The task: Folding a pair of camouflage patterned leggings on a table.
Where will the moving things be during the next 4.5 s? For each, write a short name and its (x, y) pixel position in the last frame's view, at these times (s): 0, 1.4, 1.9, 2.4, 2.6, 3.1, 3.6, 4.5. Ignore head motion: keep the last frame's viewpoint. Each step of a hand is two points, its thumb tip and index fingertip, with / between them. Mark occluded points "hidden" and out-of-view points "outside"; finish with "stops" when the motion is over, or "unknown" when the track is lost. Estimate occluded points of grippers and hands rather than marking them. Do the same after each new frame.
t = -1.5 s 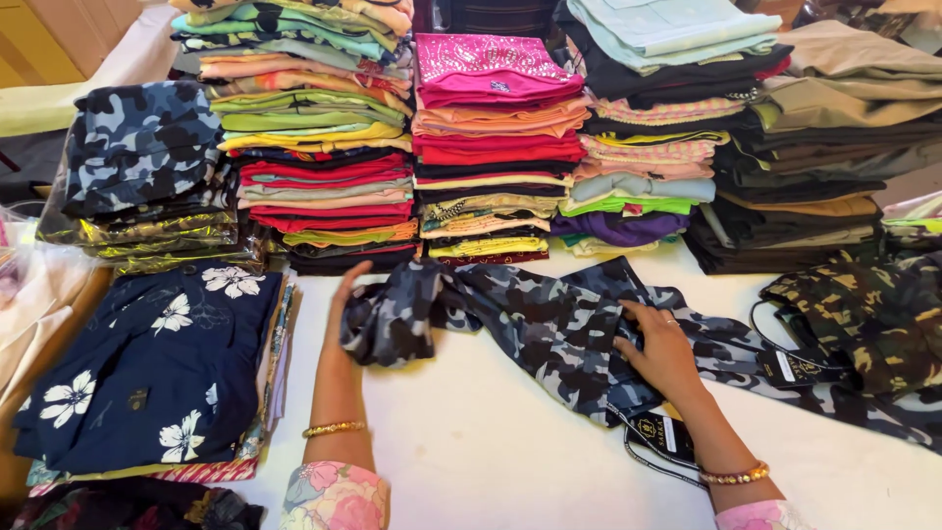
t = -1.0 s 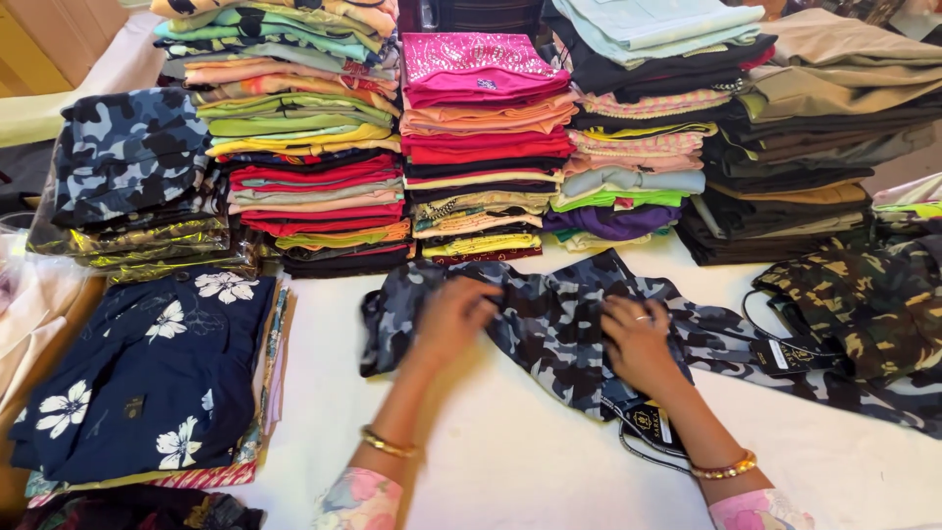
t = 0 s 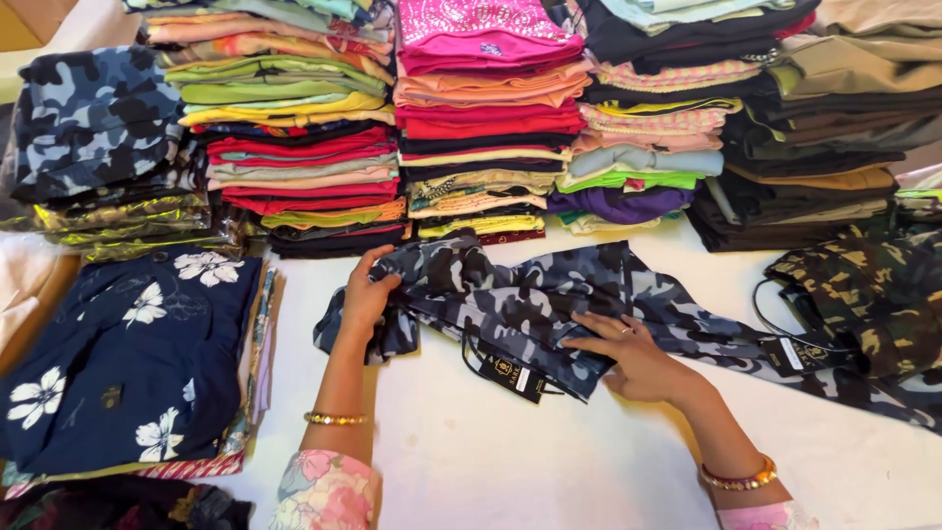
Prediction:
blue-grey camouflage leggings: (530, 309) (520, 344) (541, 345) (540, 334) (535, 332) (570, 410) (510, 443) (467, 310)
left hand: (399, 278)/(393, 247) (444, 259)/(430, 227) (529, 315)/(534, 280) (576, 412)/(565, 348) (572, 409)/(566, 358) (494, 478)/(525, 456) (401, 425)/(452, 410) (295, 293)/(305, 268)
right hand: (604, 386)/(563, 342) (555, 420)/(532, 418) (565, 392)/(545, 378) (571, 385)/(578, 373) (574, 389)/(590, 376) (525, 436)/(516, 422) (496, 439)/(462, 395) (641, 280)/(647, 267)

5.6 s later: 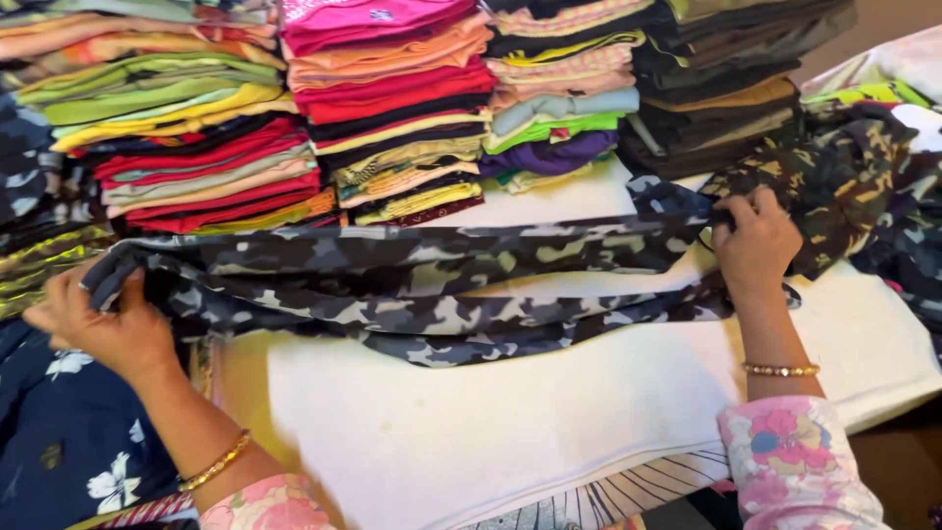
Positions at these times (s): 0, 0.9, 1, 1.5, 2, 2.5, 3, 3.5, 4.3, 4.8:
blue-grey camouflage leggings: (434, 287) (420, 294) (421, 295) (425, 300) (423, 301) (430, 298) (439, 311) (416, 332) (421, 303) (442, 303)
green and navy camouflage drawstring pants: hidden hidden hidden hidden hidden hidden (759, 181) (798, 190) (818, 138) (818, 138)
olive and tan camouflage pants: (824, 184) (824, 184) (824, 184) (824, 184) (824, 184) (824, 184) (827, 137) (880, 117) (812, 112) (812, 112)
left hand: (142, 270)/(120, 261) (144, 294)/(125, 282) (144, 294)/(125, 280) (130, 307)/(113, 305) (140, 298)/(123, 290) (142, 306)/(123, 298) (145, 314)/(118, 318) (122, 329)/(121, 342) (121, 326)/(125, 325) (154, 310)/(131, 301)
right hand: (725, 220)/(721, 211) (709, 266)/(694, 255) (715, 276)/(694, 265) (765, 322)/(762, 325) (754, 311)/(742, 292) (736, 269)/(727, 255) (777, 234)/(758, 202) outside/(940, 188) (726, 282)/(730, 271) (743, 278)/(736, 269)

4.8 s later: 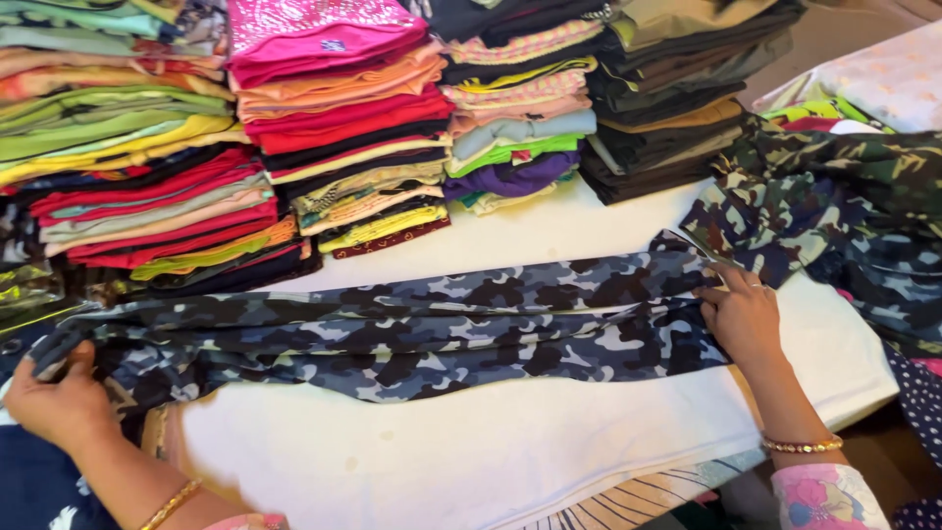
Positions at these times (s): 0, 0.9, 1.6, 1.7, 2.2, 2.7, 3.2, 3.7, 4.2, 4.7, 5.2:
blue-grey camouflage leggings: (405, 336) (438, 300) (495, 293) (492, 297) (503, 300) (517, 308) (511, 308) (496, 304) (505, 305) (506, 308) (495, 312)
left hand: (94, 352)/(67, 343) (40, 330)/(9, 311) (175, 396)/(185, 361) (171, 423)/(201, 388) (228, 381)/(185, 330) (263, 345)/(246, 307) (454, 365)/(454, 319) (436, 343)/(428, 308) (398, 353)/(374, 297) (375, 337)/(350, 293) (370, 310)/(369, 297)
right hand: (704, 303)/(698, 294) (824, 206)/(840, 186) (811, 250)/(816, 233) (808, 252)/(819, 236) (808, 238)/(816, 229) (785, 231)/(793, 210) (426, 246)/(423, 230) (417, 292)/(398, 253) (635, 258)/(644, 219) (785, 239)/(839, 216) (762, 237)/(777, 240)

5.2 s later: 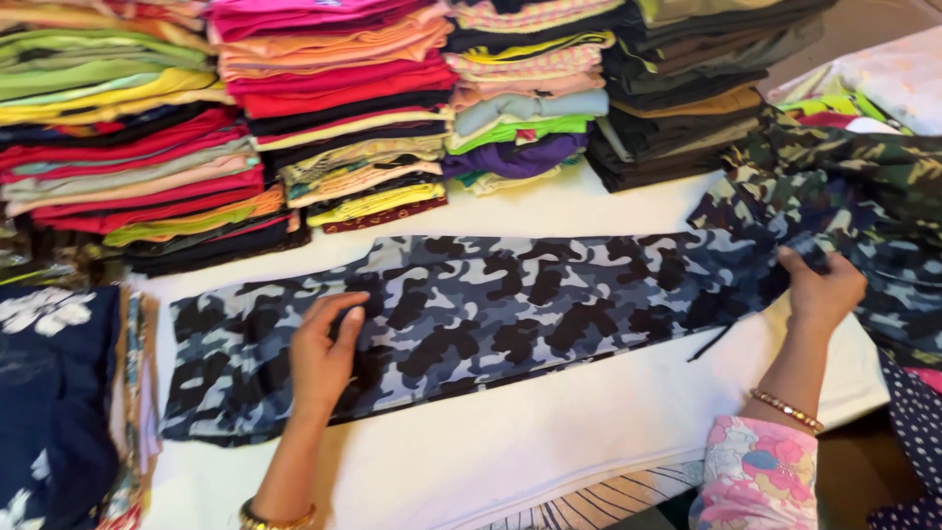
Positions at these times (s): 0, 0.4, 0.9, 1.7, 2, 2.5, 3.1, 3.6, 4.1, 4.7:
blue-grey camouflage leggings: (493, 312) (409, 326) (392, 333) (389, 331) (453, 314) (451, 316) (453, 316) (452, 312) (369, 332) (350, 336)
left hand: (361, 313)/(362, 299) (373, 315)/(367, 285) (302, 345)/(302, 309) (260, 359)/(245, 325) (331, 358)/(321, 320) (285, 364)/(265, 336) (297, 356)/(283, 326) (321, 357)/(311, 325) (297, 334)/(318, 319) (284, 351)/(252, 323)
right hand: (777, 257)/(792, 261) (442, 374)/(439, 338) (521, 290)/(529, 259) (528, 301)/(531, 250) (589, 280)/(594, 241) (580, 290)/(588, 247) (579, 293)/(587, 244) (576, 304)/(579, 242) (341, 356)/(313, 278) (381, 361)/(368, 322)

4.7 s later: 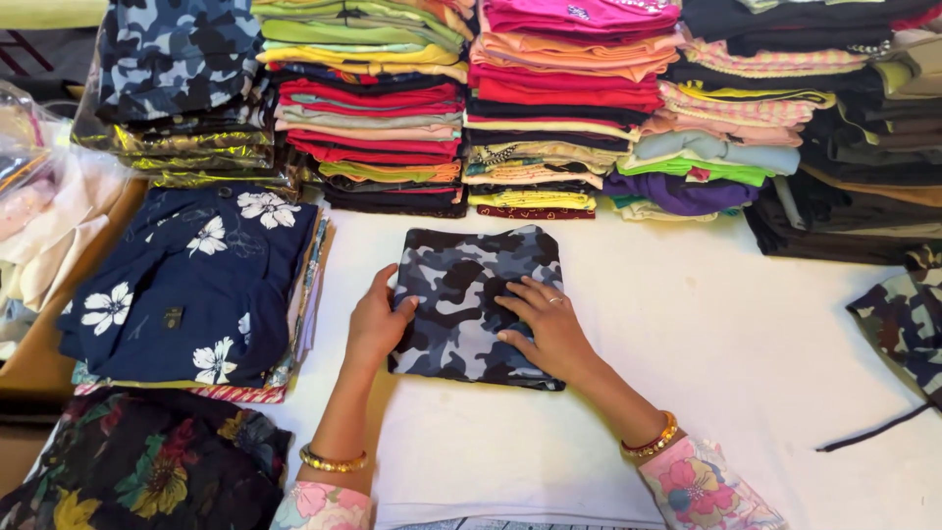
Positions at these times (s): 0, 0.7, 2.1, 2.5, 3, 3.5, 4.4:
blue-grey camouflage leggings: (475, 306) (486, 304) (504, 312) (513, 320) (439, 376) (38, 35) (178, 48)
left hand: (415, 301)/(394, 269) (432, 296)/(439, 297) (443, 369)/(411, 335) (487, 357)/(485, 344) (402, 388)/(396, 345) outside (351, 178)/(356, 168)
right hand: (500, 336)/(499, 298) (516, 320)/(516, 290) (566, 298)/(575, 258) (569, 313)/(566, 268) (491, 371)/(463, 309) (117, 60)/outside (463, 289)/(451, 253)

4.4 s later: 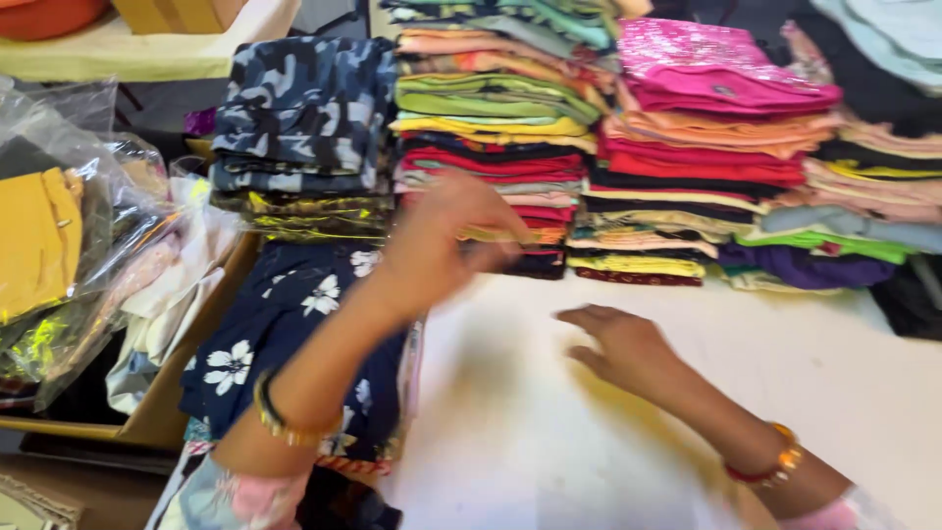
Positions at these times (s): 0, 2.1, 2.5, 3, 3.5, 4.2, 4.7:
green and navy camouflage drawstring pants: hidden outside (938, 465) (678, 395) (734, 420) (790, 358) (712, 389)
left hand: (511, 254)/(517, 244) (661, 437)/(659, 386) (637, 380)/(635, 357) (534, 315)/(536, 302) (580, 400)/(572, 346) (546, 270)/(554, 249) (496, 440)/(513, 436)
right hand: (572, 355)/(558, 314) outside (754, 503)/(740, 445) outside outside outside outside

